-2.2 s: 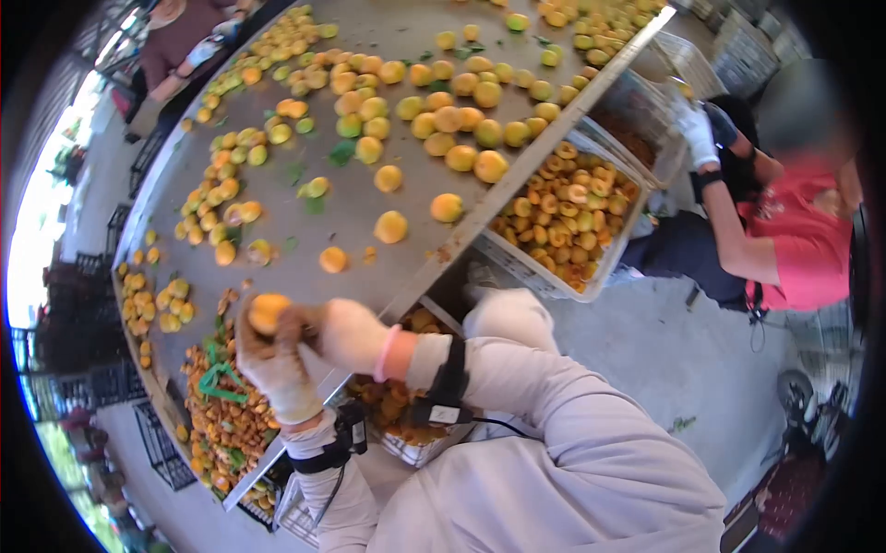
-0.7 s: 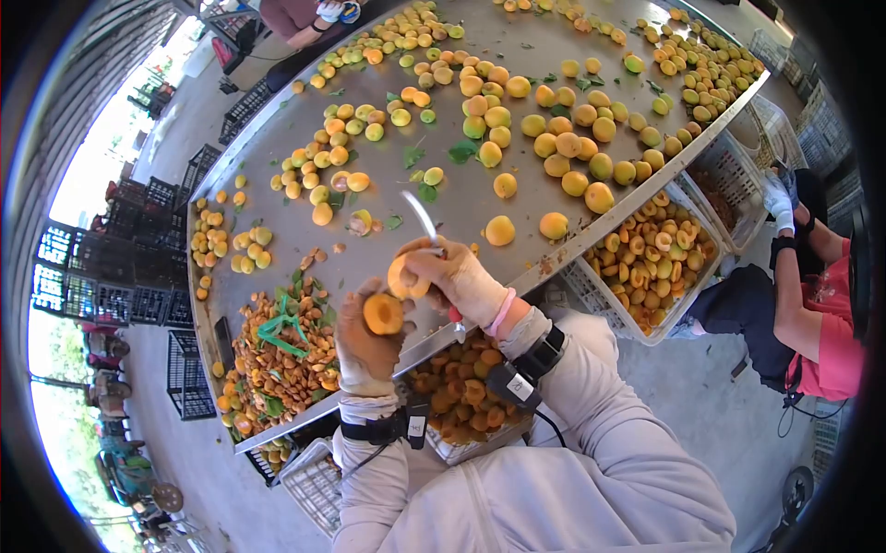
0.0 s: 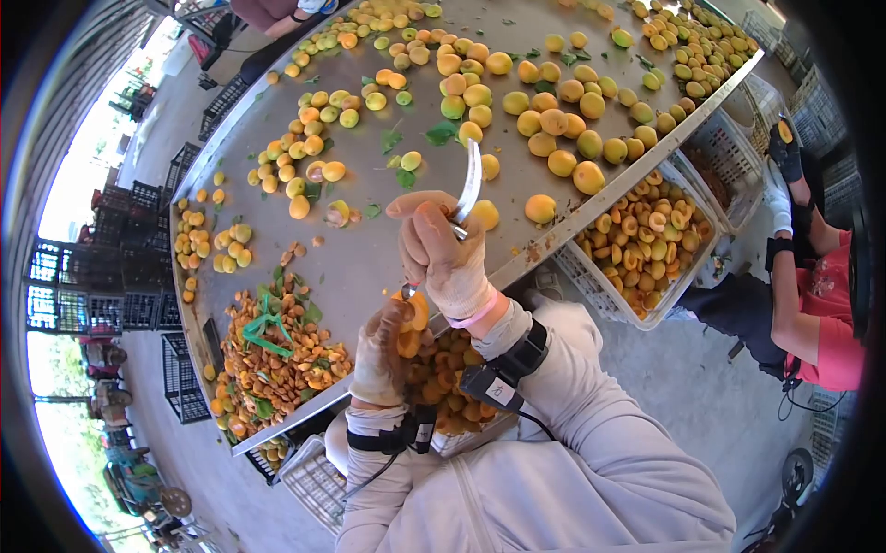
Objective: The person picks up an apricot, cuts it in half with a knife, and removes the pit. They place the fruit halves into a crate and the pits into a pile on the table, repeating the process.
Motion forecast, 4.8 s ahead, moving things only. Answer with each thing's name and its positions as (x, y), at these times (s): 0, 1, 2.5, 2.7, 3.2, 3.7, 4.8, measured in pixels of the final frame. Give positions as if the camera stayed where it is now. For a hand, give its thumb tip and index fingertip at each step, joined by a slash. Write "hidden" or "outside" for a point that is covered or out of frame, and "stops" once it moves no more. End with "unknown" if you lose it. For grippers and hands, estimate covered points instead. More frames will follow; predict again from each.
red-handled curved knife: (455, 228) (427, 218) (489, 192) (553, 183) (426, 235) (383, 294) (389, 274)
orange apricot: (408, 322) (408, 309) (420, 384) hidden hidden hidden hidden
small orange apricot: (417, 236) (417, 236) (417, 236) (417, 236) (358, 240) (343, 267) (361, 283)
left hand: (390, 307)/(413, 312) (385, 293)/(414, 300) (415, 376)/(404, 347) (396, 281)/(389, 262) (329, 241)/(361, 224) (316, 266)/(348, 252) (369, 289)/(349, 254)
right hand: (419, 202)/(396, 216) (433, 171)/(405, 189) (466, 158)/(450, 172) (579, 134)/(542, 129) (404, 242)/(404, 249) (378, 302)/(375, 302) (370, 281)/(379, 258)

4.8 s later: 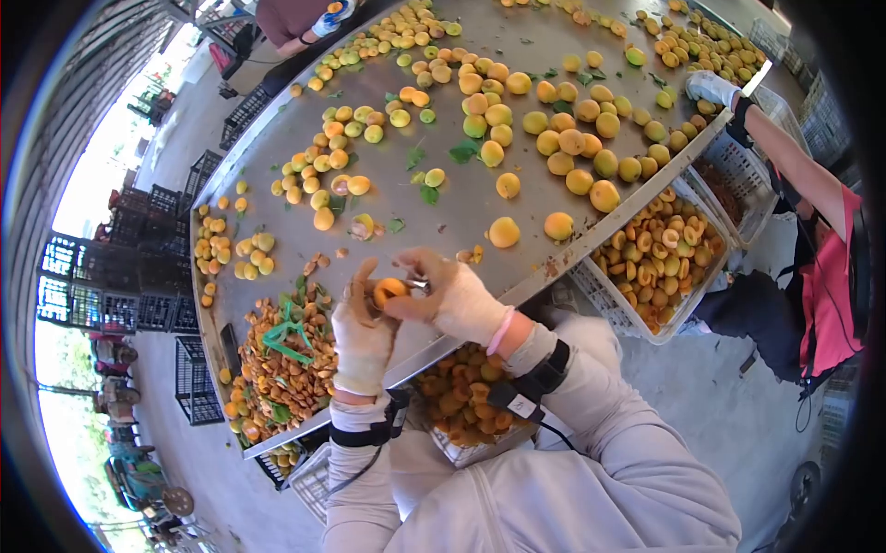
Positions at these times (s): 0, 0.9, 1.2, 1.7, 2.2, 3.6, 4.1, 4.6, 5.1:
red-handled curved knife: (417, 285) (487, 242) (496, 237) (460, 238) (430, 257) (425, 296) (418, 304) (421, 303) (431, 289)
small orange apricot: (389, 293) (412, 314) (433, 315) (427, 292) (380, 278) hidden hidden hidden hidden
yellow-orange apricot: (504, 232) (504, 232) (504, 232) (504, 232) (504, 232) (385, 266) (382, 271) (392, 282) (345, 289)
left hand: (397, 299)/(378, 265) (379, 304)/(422, 305) (415, 300)/(441, 310) (390, 285)/(426, 281) (375, 273)/(374, 259) (377, 272)/(380, 254) (373, 278)/(379, 259) (407, 286)/(379, 260) (347, 299)/(335, 271)
right hand: (399, 290)/(407, 270) (486, 193)/(463, 202) (477, 206)/(447, 217) (488, 191)/(469, 198) (402, 263)/(401, 263) (415, 305)/(413, 306) (410, 310)/(403, 309) (411, 314)/(406, 313) (411, 302)/(410, 306)

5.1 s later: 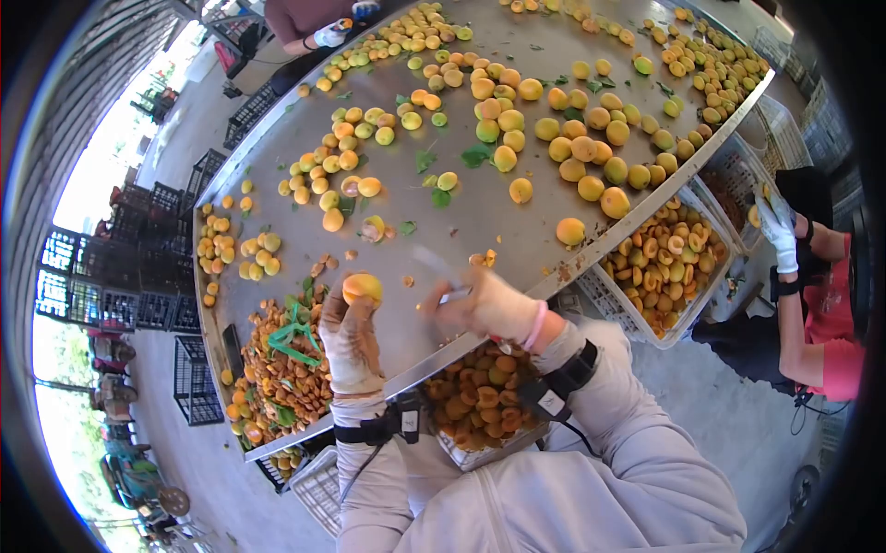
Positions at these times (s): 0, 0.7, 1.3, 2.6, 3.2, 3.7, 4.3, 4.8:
red-handled curved knife: (451, 292) (486, 244) (505, 233) (553, 210) (631, 216) (459, 295) (441, 306) (454, 283)
yellow-orange apricot: (363, 290) (421, 303) (455, 314) (444, 370) hidden hidden hidden hidden
orange-green apricot: (570, 231) (570, 231) (570, 231) (570, 231) (573, 223) (422, 260) (417, 286) (386, 295)
left hand: (365, 301)/(352, 272) (388, 289)/(415, 283) (435, 290)/(447, 297) (460, 384)/(462, 362) (588, 229)/(578, 213) (405, 265)/(418, 240) (437, 291)/(407, 260) (399, 308)/(348, 264)
right hand: (432, 304)/(429, 309) (488, 204)/(463, 202) (469, 228)/(456, 223) (537, 174)/(525, 174) (652, 168)/(638, 157) (450, 304)/(448, 305) (429, 319)/(427, 318) (431, 300)/(428, 288)

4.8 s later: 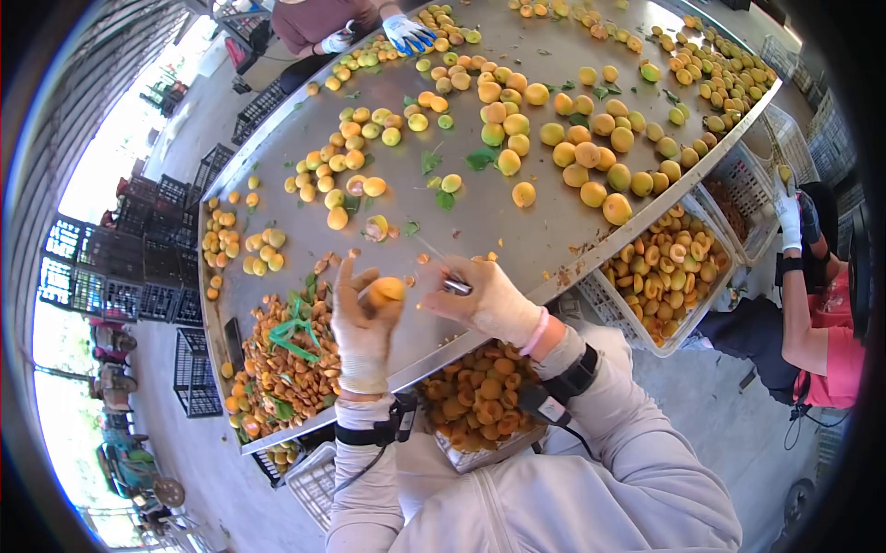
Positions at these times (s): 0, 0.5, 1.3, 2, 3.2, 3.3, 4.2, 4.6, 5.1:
red-handled curved knife: (453, 283) (478, 270) (469, 253) (469, 245) (433, 278) (429, 276) (594, 223) (613, 208) (474, 267)
orange-green apricot: (386, 293) (382, 294) (438, 327) (369, 281) (418, 297) (408, 295) hidden hidden hidden
yellow-orange apricot: (523, 195) (523, 195) (523, 195) (523, 195) (523, 195) (523, 195) (523, 195) (527, 190) (424, 235)
left hand: (398, 306)/(350, 261) (365, 290)/(365, 261) (424, 298)/(436, 295) (369, 280)/(353, 257) (395, 290)/(405, 275) (389, 284)/(400, 272) (448, 311)/(451, 310) (539, 196)/(528, 180) (405, 232)/(426, 215)
right hand: (429, 299)/(427, 287) (461, 242)/(442, 241) (435, 253)/(415, 256) (466, 203)/(457, 205) (408, 281)/(410, 293) (411, 283)/(413, 287) (613, 167)/(596, 161) (608, 178)/(595, 170) (457, 274)/(456, 279)

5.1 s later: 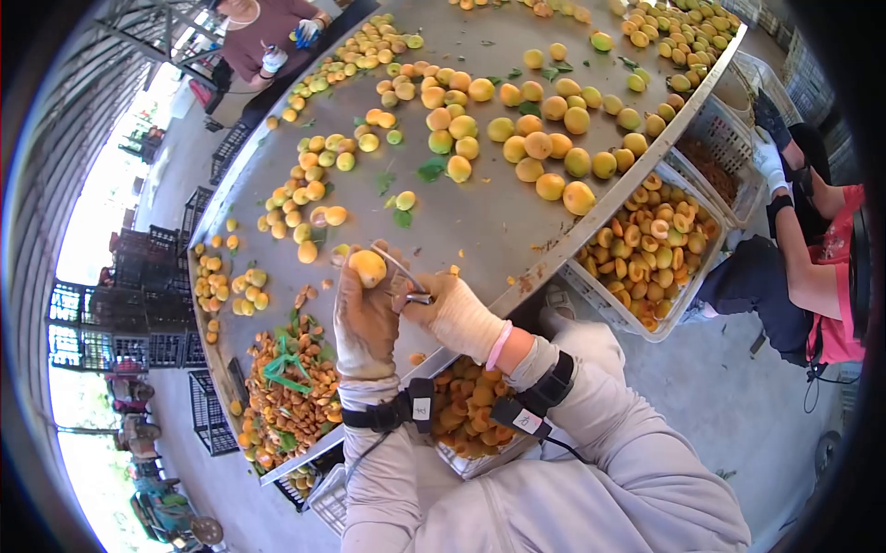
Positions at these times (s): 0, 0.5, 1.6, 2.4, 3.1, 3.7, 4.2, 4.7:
red-handled curved knife: (417, 293) (398, 317) (392, 303) (371, 314) (418, 273) (412, 274) (442, 245) (395, 279)
yellow-orange apricot: (365, 268) (356, 295) (329, 318) (365, 346) (392, 344) (388, 332) (358, 310) (371, 290)
left hand: (341, 272)/(363, 248) (340, 301)/(334, 265) (329, 323)/(321, 304) (334, 338)/(364, 331) (364, 330)/(394, 329) (352, 310)/(392, 320) (351, 307)/(357, 289) (362, 299)/(361, 275)
right hand: (398, 304)/(403, 307) (385, 328)/(386, 327) (366, 321)/(369, 308) (351, 323)/(350, 315) (386, 254)/(365, 260) (414, 228)/(405, 234) (447, 190)/(435, 198) (369, 294)/(380, 284)

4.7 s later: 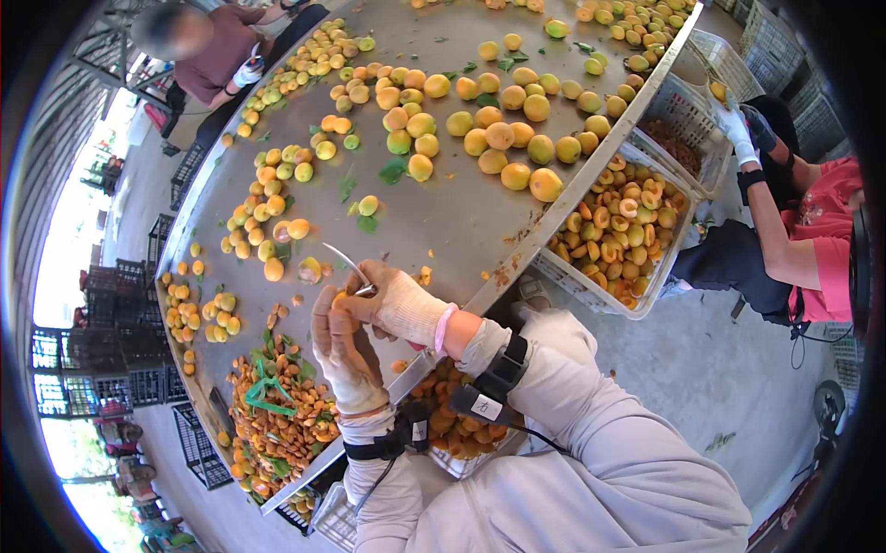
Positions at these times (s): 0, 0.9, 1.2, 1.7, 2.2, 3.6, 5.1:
red-handled curved knife: (367, 288) (390, 205) (351, 315) (362, 367) (366, 366) (373, 336) (348, 293)
yellow apricot: (419, 167) (358, 217) (330, 341) (321, 351) (330, 358) (299, 342) (392, 372)
left hand: (335, 312)/(332, 287) (335, 388)/(338, 364) (301, 351)/(318, 322) (289, 358)/(309, 329) (334, 359)/(300, 327) (301, 350)/(296, 317) (368, 348)/(413, 364)
right hand: (342, 306)/(352, 294) (355, 210)/(363, 203) (333, 328)/(331, 318) (355, 383)/(356, 380) (364, 385)/(359, 378) (355, 360)/(350, 352) (327, 296)/(327, 313)

